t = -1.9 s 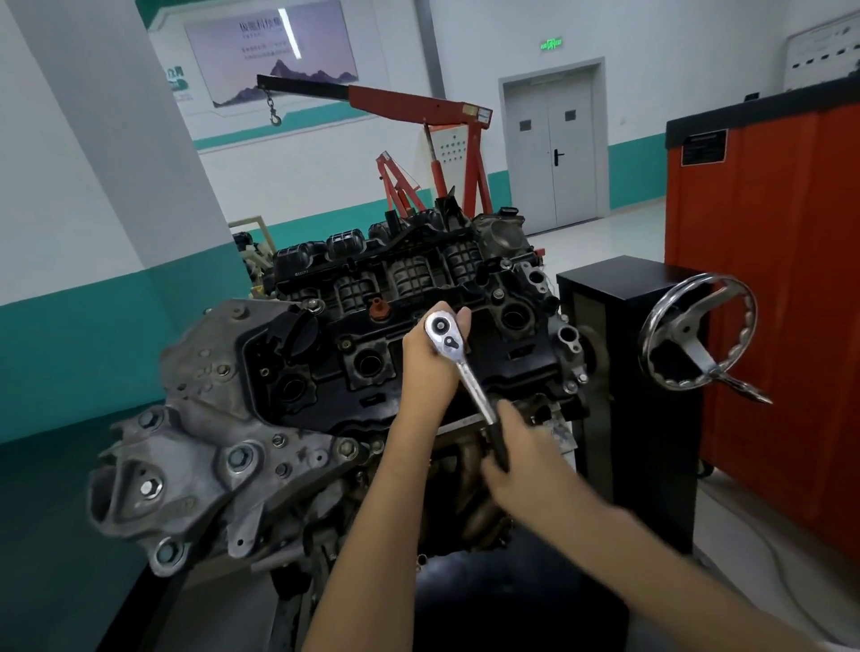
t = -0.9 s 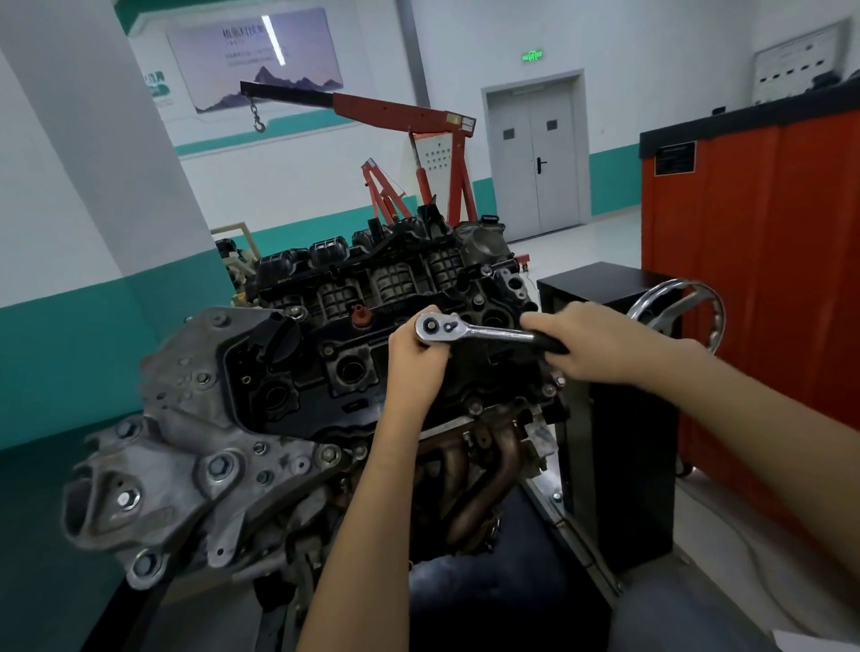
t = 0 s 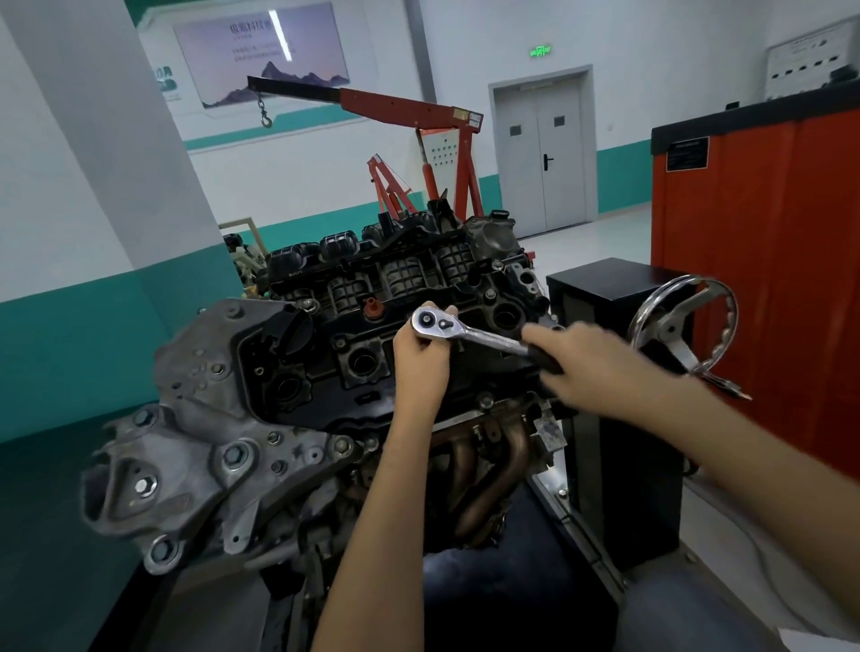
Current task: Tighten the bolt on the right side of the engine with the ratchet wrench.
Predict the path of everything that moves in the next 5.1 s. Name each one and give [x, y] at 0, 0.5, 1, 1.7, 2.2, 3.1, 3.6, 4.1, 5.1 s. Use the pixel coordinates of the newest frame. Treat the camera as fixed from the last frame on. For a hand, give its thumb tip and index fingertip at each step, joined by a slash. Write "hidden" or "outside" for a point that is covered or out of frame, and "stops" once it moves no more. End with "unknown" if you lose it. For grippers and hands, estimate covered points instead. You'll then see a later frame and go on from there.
chrome ratchet wrench with black grip: [488, 340] [504, 340] [457, 387] [459, 387] [493, 330] [485, 373] [510, 328] [465, 385] [507, 326]
left hand: [446, 317]/[446, 337] [463, 316]/[456, 337] [459, 313]/[443, 336] [462, 313]/[444, 339] [450, 320]/[453, 334] [461, 317]/[447, 341] [456, 325]/[476, 332] [458, 322]/[450, 334] [455, 327]/[473, 331]
right hand: [534, 370]/[525, 354] [552, 377]/[536, 364] [449, 459]/[448, 437] [459, 460]/[455, 433] [543, 346]/[532, 333] [508, 435]/[511, 422] [560, 352]/[547, 345] [471, 454]/[464, 424] [550, 339]/[540, 324]

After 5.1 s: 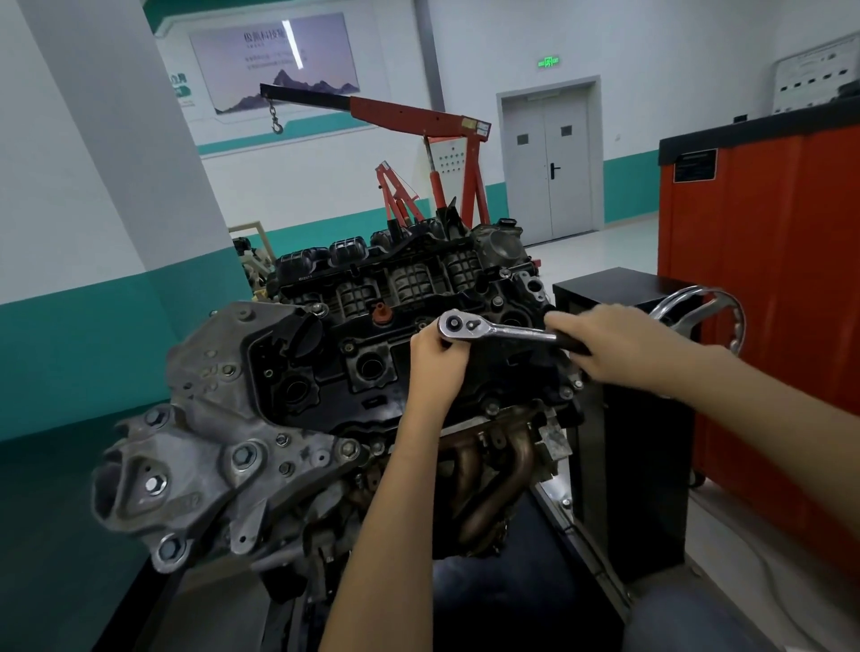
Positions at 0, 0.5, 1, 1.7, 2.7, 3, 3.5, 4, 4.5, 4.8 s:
chrome ratchet wrench with black grip: [515, 333] [479, 385] [491, 382] [504, 360] [461, 395] [521, 337] [464, 387] [503, 365] [519, 348] [494, 365]
left hand: [463, 333]/[480, 338] [470, 324]/[466, 349] [474, 312]/[456, 341] [471, 318]/[455, 347] [469, 319]/[447, 339] [471, 328]/[477, 342] [464, 316]/[445, 340] [468, 319]/[454, 346] [471, 325]/[483, 342] [463, 318]/[448, 344]
right hand: [557, 348]/[547, 332] [494, 450]/[482, 428] [506, 446]/[508, 432] [545, 401]/[536, 385] [454, 467]/[452, 446] [568, 361]/[549, 344] [466, 456]/[465, 435] [540, 412]/[536, 398] [565, 389]/[549, 383] [530, 419]/[527, 404]

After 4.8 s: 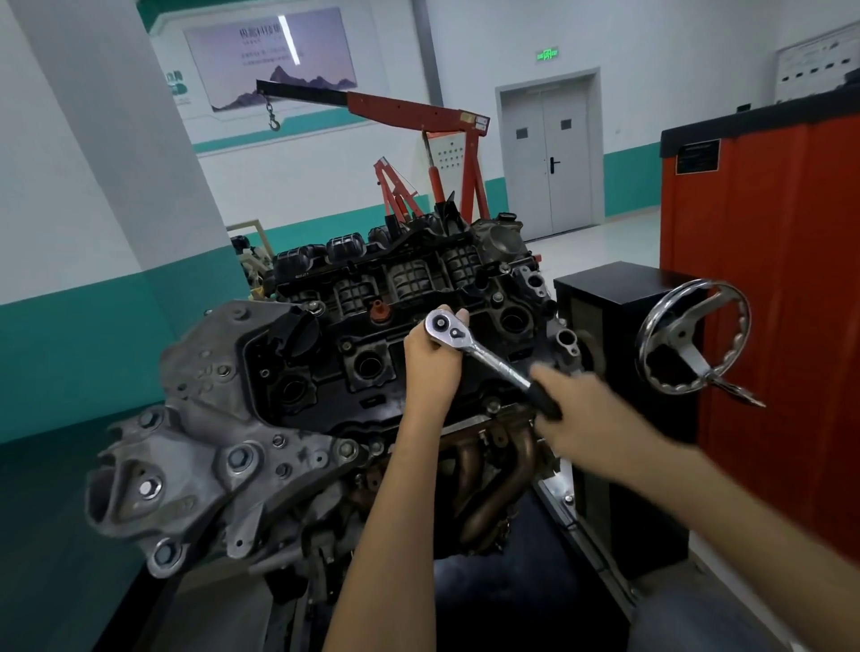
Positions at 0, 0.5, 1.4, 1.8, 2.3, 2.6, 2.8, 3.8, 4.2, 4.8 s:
chrome ratchet wrench with black grip: [494, 363] [516, 339] [513, 326] [459, 390] [502, 352] [468, 389] [521, 350] [501, 338] [479, 384] [462, 389]
left hand: [463, 315]/[447, 341] [466, 324]/[477, 341] [462, 323]/[471, 335] [465, 314]/[445, 339] [463, 319]/[464, 339] [457, 320]/[457, 331] [470, 328]/[487, 332] [459, 321]/[478, 330] [467, 320]/[464, 343] [459, 315]/[444, 343]
right hand: [531, 417]/[529, 403] [564, 372]/[549, 361] [561, 338]/[555, 330] [451, 464]/[451, 445] [547, 394]/[537, 378] [468, 461]/[462, 444] [562, 401]/[547, 388] [552, 359]/[548, 346] [492, 455]/[481, 435] [466, 462]/[467, 446]

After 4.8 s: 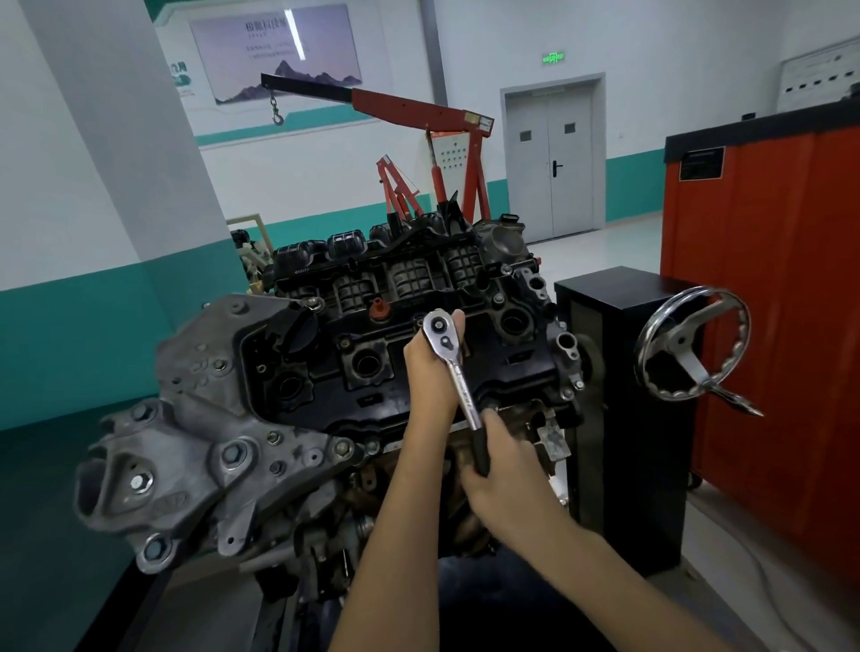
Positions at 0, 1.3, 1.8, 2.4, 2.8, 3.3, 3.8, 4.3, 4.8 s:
chrome ratchet wrench with black grip: [461, 390] [500, 359] [517, 350] [479, 384] [498, 356] [516, 350] [467, 392] [500, 345] [494, 376]
left hand: [460, 315]/[444, 343] [467, 315]/[448, 344] [474, 321]/[472, 345] [469, 315]/[452, 338] [463, 316]/[448, 344] [473, 321]/[471, 344] [459, 316]/[451, 333] [461, 321]/[445, 340] [471, 316]/[463, 333]
right hand: [463, 463]/[465, 448] [541, 403]/[533, 386] [563, 394]/[541, 379] [489, 458]/[478, 437] [540, 403]/[536, 389] [560, 394]/[547, 381] [463, 467]/[459, 446] [554, 373]/[545, 361] [526, 443]/[511, 424]

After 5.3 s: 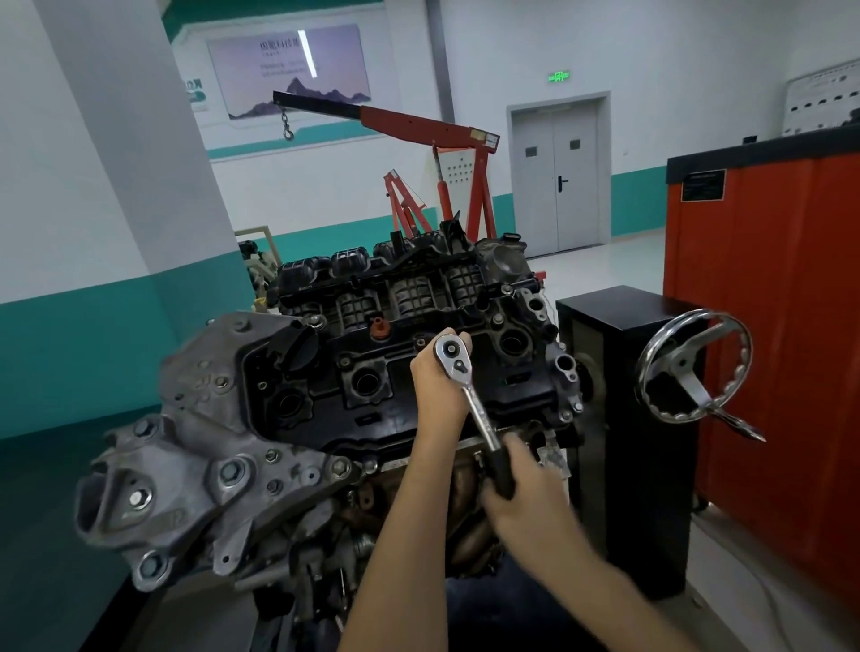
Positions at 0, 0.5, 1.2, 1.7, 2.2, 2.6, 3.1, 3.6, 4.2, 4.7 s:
chrome ratchet wrench with black grip: [478, 413] [511, 360] [511, 363] [506, 387] [472, 411] [516, 355] [492, 401] [475, 409] [502, 390] [512, 366]
left hand: [452, 341]/[462, 350] [461, 346]/[467, 358] [468, 338]/[456, 363] [480, 336]/[466, 360] [463, 333]/[453, 350] [466, 346]/[460, 360] [475, 340]/[454, 360] [462, 335]/[461, 349] [463, 339]/[452, 353] [481, 333]/[461, 364]
right hand: [485, 483]/[485, 458] [561, 381]/[554, 367] [562, 383]/[549, 368] [543, 443]/[524, 422] [471, 487]/[466, 465] [563, 372]/[557, 361] [511, 470]/[494, 441] [472, 481]/[473, 468] [532, 446]/[533, 430] [557, 405]/[538, 387]

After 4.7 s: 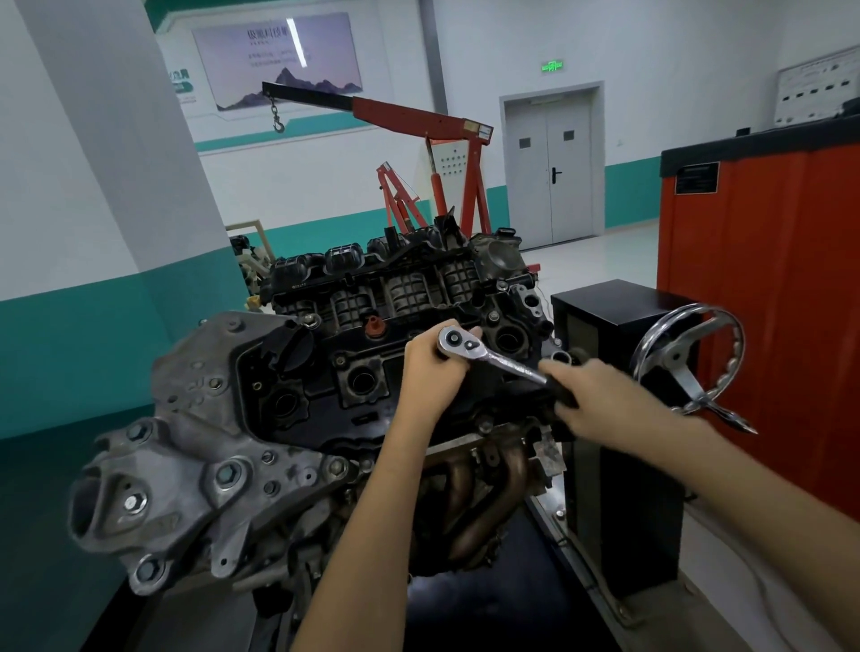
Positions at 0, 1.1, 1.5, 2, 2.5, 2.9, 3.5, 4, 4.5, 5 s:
chrome ratchet wrench with black grip: [508, 364] [475, 404] [510, 357] [454, 412] [488, 394] [490, 393] [446, 412] [494, 382] [506, 377] [455, 411]
left hand: [477, 332]/[457, 363] [469, 333]/[450, 361] [467, 334]/[453, 358] [464, 337]/[442, 363] [465, 335]/[446, 363] [469, 336]/[458, 365] [462, 336]/[434, 360] [462, 336]/[459, 363] [468, 343]/[472, 362] [464, 339]/[451, 366]
right hand: [553, 403]/[534, 384] [483, 477]/[485, 465] [556, 387]/[549, 376] [450, 486]/[449, 462] [515, 454]/[523, 439] [520, 458]/[509, 440] [433, 484]/[436, 468] [530, 432]/[533, 418] [546, 425]/[531, 405] [444, 487]/[444, 452]

